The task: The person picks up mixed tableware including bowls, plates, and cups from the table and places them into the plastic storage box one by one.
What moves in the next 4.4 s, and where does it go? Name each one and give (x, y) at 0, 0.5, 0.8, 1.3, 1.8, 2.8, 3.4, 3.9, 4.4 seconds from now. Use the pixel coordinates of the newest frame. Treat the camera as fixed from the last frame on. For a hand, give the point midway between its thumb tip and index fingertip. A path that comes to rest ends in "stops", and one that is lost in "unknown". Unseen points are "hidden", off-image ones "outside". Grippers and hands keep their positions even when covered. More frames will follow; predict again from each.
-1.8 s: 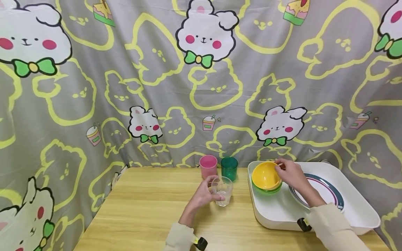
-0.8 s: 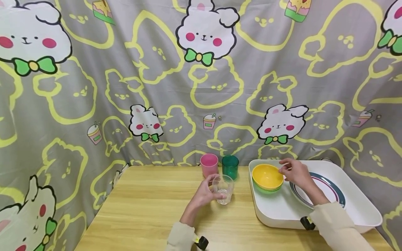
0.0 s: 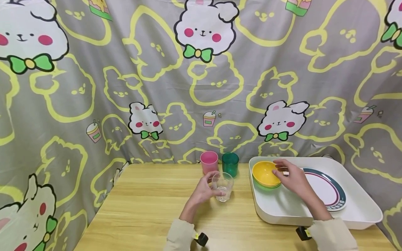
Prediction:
clear plastic cup: (222, 187) (222, 183) (222, 180) (224, 180) (226, 180) (234, 182) (250, 178) (267, 181) (277, 187)
left hand: (222, 184) (221, 179) (221, 177) (222, 175) (225, 177) (232, 178) (220, 168) (210, 160) (210, 160)
right hand: (275, 168) (263, 170) (255, 170) (245, 173) (239, 176) (237, 180) (252, 176) (268, 176) (278, 184)

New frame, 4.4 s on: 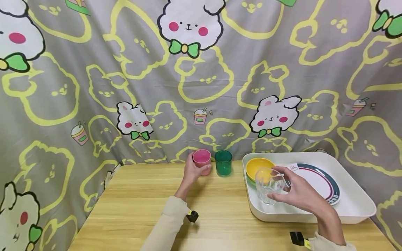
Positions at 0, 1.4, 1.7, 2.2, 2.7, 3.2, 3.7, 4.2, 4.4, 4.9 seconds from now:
clear plastic cup: (269, 185) (262, 197) (261, 199) (262, 204) stops
pink cup: (202, 162) (201, 164) (199, 164) (198, 163) (199, 164) (203, 165) (212, 167) (222, 171) (224, 171) (232, 172)
left hand: (202, 159) (200, 162) (197, 161) (196, 159) (196, 159) (200, 159) (209, 162) (219, 166) (221, 167) (228, 168)
right hand: (270, 183) (268, 196) (270, 197) (271, 181) (266, 166) (249, 164) (233, 166) (228, 169) (229, 169) (236, 170)

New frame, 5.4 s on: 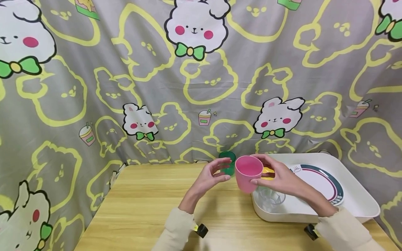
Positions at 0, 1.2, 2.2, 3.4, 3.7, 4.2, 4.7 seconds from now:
pink cup: (248, 174) (278, 187) (272, 190) (272, 194) stops
translucent green cup: (227, 162) (225, 166) (221, 166) (208, 172) (205, 172) (208, 179) (210, 187)
left hand: (230, 168) (225, 161) (225, 162) (214, 160) (210, 159) (212, 162) (215, 169)
right hand: (252, 170) (281, 184) (276, 188) (274, 170) (265, 165) (251, 163) (238, 167)

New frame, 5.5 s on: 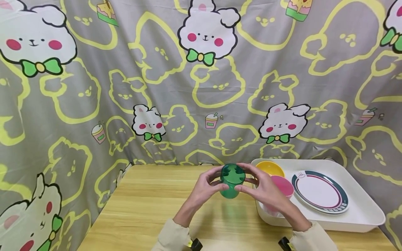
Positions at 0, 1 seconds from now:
translucent green cup: (232, 181) (272, 171)
left hand: (229, 177) (202, 173)
right hand: (237, 177) (279, 166)

